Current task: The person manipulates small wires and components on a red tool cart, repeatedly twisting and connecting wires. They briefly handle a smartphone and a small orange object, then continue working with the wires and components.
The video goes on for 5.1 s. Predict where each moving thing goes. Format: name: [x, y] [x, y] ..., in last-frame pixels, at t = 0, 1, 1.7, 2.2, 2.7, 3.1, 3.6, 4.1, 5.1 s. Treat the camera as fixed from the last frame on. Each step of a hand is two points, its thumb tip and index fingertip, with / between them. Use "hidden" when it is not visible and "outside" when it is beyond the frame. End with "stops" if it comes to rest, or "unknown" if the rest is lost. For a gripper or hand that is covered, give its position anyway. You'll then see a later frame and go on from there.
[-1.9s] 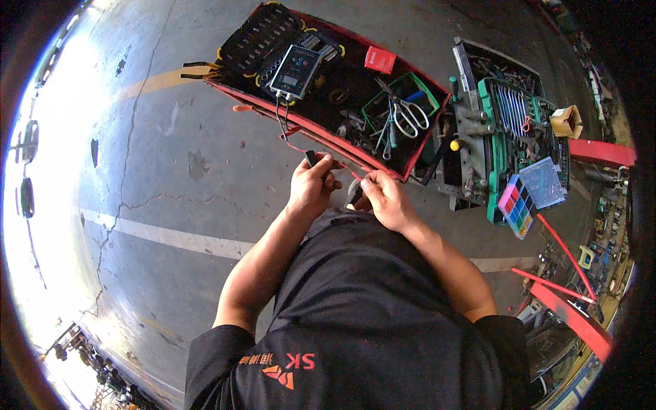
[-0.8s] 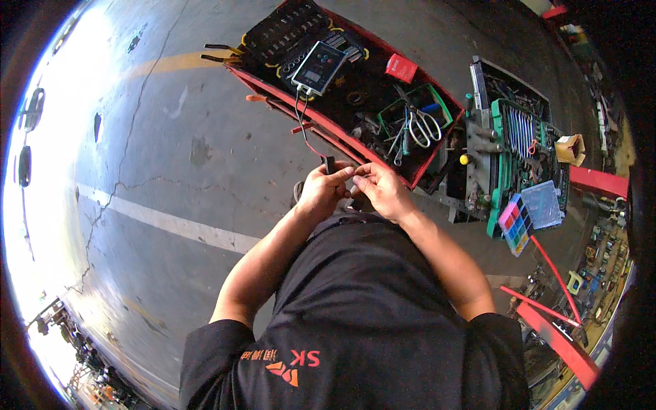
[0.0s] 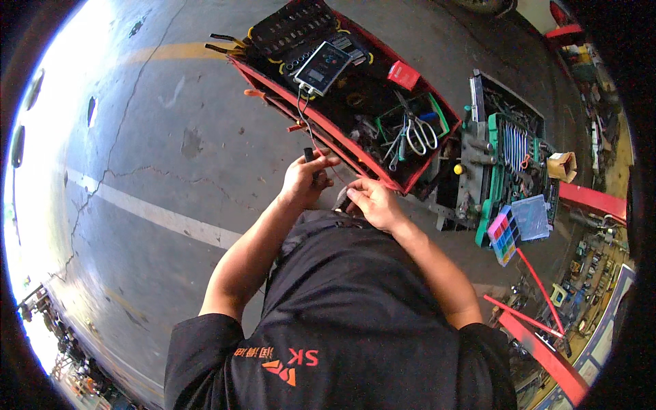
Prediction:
black lighter: [310, 156] [307, 154] [305, 148] [306, 143] [307, 143] [304, 141] [311, 146] [308, 140] [310, 137]
left hand: [321, 154]/[326, 152] [323, 152]/[323, 153] [323, 144]/[322, 147] [322, 140]/[323, 146] [321, 137]/[320, 143] [320, 136]/[317, 143] [323, 146]/[329, 148] [319, 137]/[328, 140] [317, 133]/[330, 138]
right hand: [349, 192]/[347, 192] [349, 191]/[347, 194] [347, 191]/[347, 194] [326, 156]/[325, 163] [327, 154]/[325, 160] [327, 155]/[325, 161] [329, 157]/[326, 159] stops

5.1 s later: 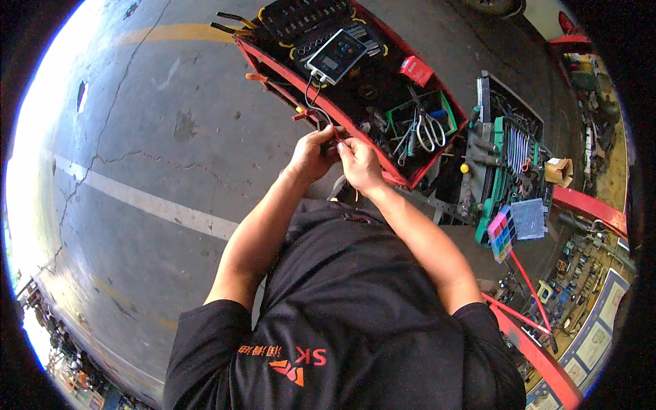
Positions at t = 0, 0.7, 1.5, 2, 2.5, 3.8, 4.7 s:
black lighter: [321, 127] [316, 124] [314, 159] [297, 155] [286, 155] [286, 126] [292, 117]
thin cable with red heat-shrink sleeve: [336, 136] [333, 135] [320, 148] [302, 144] [291, 144] [292, 111] [296, 107]
left hand: [329, 123]/[342, 129] [325, 121]/[339, 126] [324, 162]/[330, 161] [309, 158]/[312, 160] [298, 156]/[300, 157] [296, 118]/[305, 124] [304, 113]/[308, 118]
right hand: [338, 145]/[338, 149] [338, 148]/[335, 147] [406, 255]/[404, 256] [391, 238]/[396, 238] [415, 242]/[416, 240] [374, 183]/[368, 161] [372, 180]/[357, 156]

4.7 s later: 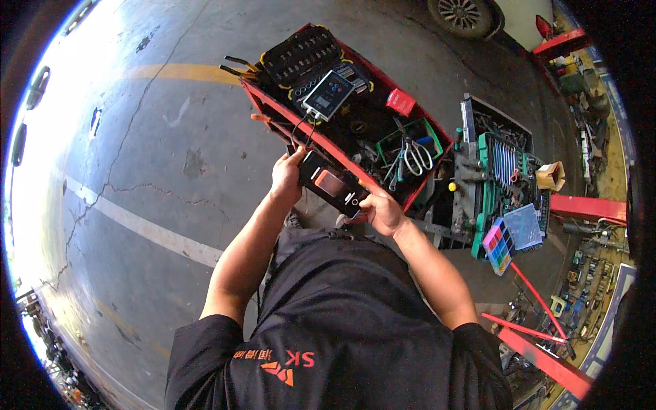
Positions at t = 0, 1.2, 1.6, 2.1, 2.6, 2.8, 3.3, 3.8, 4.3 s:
black lighter: [291, 151] [296, 150] [295, 152] [295, 151] [292, 154] [281, 165] [271, 162] [284, 173] [300, 170]
thin cable with red heat-shrink sleeve: [294, 141] [294, 140] [295, 140] [295, 138] [292, 139] [286, 154] [282, 153] [295, 165] [308, 164]
smartphone: [333, 186] [332, 189] [335, 189] [334, 189] [338, 188] [397, 183] [491, 199] stops
left hand: [302, 147]/[305, 151] [308, 150]/[310, 155] [306, 151]/[315, 152] [303, 150]/[314, 152] [300, 156]/[303, 159] [289, 164]/[293, 169] [284, 161]/[289, 163] [292, 174]/[298, 176] [306, 170]/[313, 172]
right hand: [363, 202]/[350, 183] [358, 184]/[341, 183] [365, 190]/[346, 188] [361, 195]/[345, 187] [379, 183]/[346, 190] [432, 195]/[398, 189] [501, 214]/[489, 199] [501, 207]/[488, 204] [339, 195]/[338, 193]

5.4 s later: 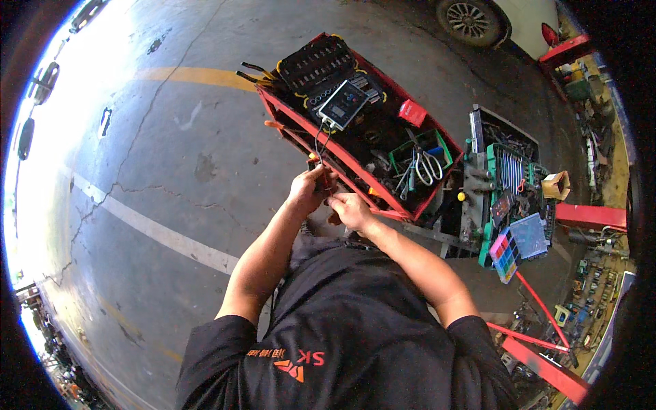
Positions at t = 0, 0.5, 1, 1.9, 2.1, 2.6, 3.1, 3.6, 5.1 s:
black lighter: [312, 167] [323, 178] [323, 175] [323, 185] [325, 186] [327, 191] [329, 194] [327, 185] [331, 187]
left hand: [318, 166]/[327, 167] [325, 159]/[332, 160] [323, 154]/[328, 159] [318, 174]/[323, 180] [320, 175]/[326, 179] [322, 178]/[329, 182] [329, 181]/[330, 185] [335, 183]/[329, 178] [338, 186]/[330, 180]
right hand: [329, 199]/[327, 205] [332, 188]/[328, 198] [330, 186]/[328, 196] [335, 193]/[331, 200] [335, 193]/[330, 200] [335, 194]/[330, 198] [337, 195]/[332, 199] [339, 194]/[336, 201] [342, 195]/[343, 200]

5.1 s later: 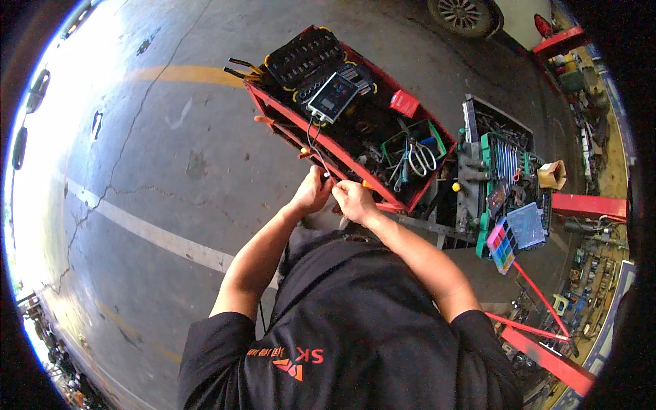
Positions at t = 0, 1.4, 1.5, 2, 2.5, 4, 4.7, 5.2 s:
black lighter: [324, 180] [319, 179] [319, 178] [316, 173] [315, 173] [311, 170] [313, 177] [317, 183]
left hand: [330, 179]/[322, 173] [327, 177]/[318, 173] [327, 176]/[317, 171] [324, 172]/[316, 165] [324, 171]/[315, 167] [317, 169]/[309, 160] [322, 175]/[312, 172] [326, 182]/[317, 177]

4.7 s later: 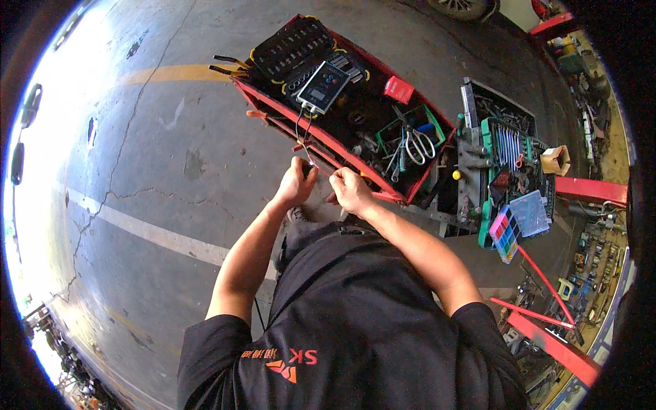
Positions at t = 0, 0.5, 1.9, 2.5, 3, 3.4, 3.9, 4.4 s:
black lighter: [306, 171] [311, 177] [305, 177] [306, 181] [308, 189] [307, 177] [312, 173] [312, 168]
left hand: [315, 168]/[305, 166] [320, 175]/[310, 171] [318, 182]/[310, 178] [315, 167]/[317, 175] [310, 175]/[313, 180] [319, 174]/[311, 176] [321, 176]/[316, 170] [320, 170]/[312, 165]

